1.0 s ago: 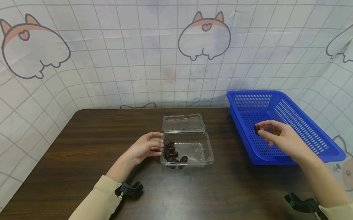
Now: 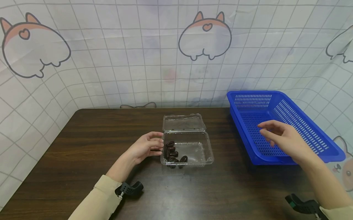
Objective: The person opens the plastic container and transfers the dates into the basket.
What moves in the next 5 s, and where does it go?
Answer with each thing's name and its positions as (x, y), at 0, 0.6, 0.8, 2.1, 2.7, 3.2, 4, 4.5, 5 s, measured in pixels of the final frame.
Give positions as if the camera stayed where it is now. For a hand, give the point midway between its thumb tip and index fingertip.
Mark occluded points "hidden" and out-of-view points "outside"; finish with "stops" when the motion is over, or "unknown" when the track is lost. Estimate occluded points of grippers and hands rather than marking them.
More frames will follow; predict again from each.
right hand: (255, 129) (243, 125) (238, 125) (203, 137) (194, 141) (188, 143) (182, 147) (182, 152) (183, 156)

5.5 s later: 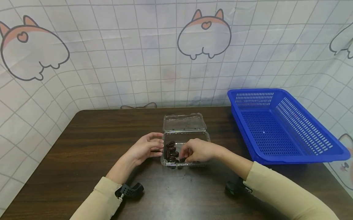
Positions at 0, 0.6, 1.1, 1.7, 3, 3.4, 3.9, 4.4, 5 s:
dark brown date: (183, 160) (182, 160) (182, 160) (181, 157) (184, 149) (187, 144) (194, 141) (202, 138) (210, 135)
right hand: (183, 159) (183, 159) (183, 158) (182, 156) (185, 147) (189, 142) (196, 140) (204, 137) (210, 134)

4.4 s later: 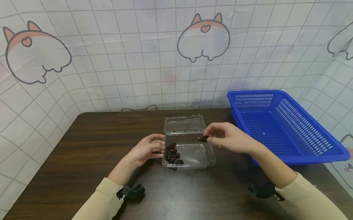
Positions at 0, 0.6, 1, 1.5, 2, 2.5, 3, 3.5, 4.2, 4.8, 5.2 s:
dark brown date: (202, 139) (210, 136) (217, 133) (225, 131) (234, 129) (240, 127) (247, 129) (251, 131) (259, 133) hidden hidden
right hand: (204, 138) (210, 135) (217, 133) (225, 131) (232, 129) (239, 127) (246, 128) (250, 131) (258, 132) stops

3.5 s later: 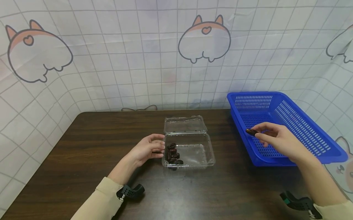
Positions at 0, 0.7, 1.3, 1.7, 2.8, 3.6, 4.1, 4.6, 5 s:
dark brown date: (251, 132) (259, 134) hidden hidden hidden hidden (264, 154) stops
right hand: (250, 131) (257, 133) (261, 134) (259, 132) (236, 129) (207, 136) (189, 144) (176, 150) (171, 153)

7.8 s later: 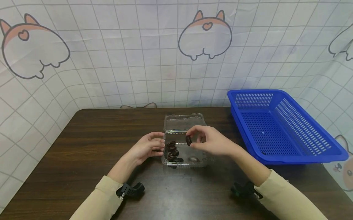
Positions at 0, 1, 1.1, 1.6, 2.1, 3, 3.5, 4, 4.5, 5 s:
dark brown date: (189, 140) (215, 129) (218, 128) (236, 126) (249, 126) (256, 139) (261, 149) stops
right hand: (187, 140) (213, 129) (216, 128) (232, 126) (246, 126) (255, 129) (251, 125) (234, 125) (214, 131) (194, 141)

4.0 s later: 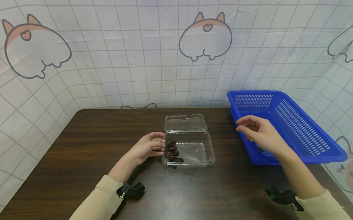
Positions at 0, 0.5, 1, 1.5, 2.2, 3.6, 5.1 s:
dark brown date: (179, 160) (179, 160) (179, 160) (179, 160) (179, 160) (184, 152) (224, 132)
right hand: (234, 125) (214, 131) (194, 141) (182, 152) (180, 159) (185, 151) (224, 133)

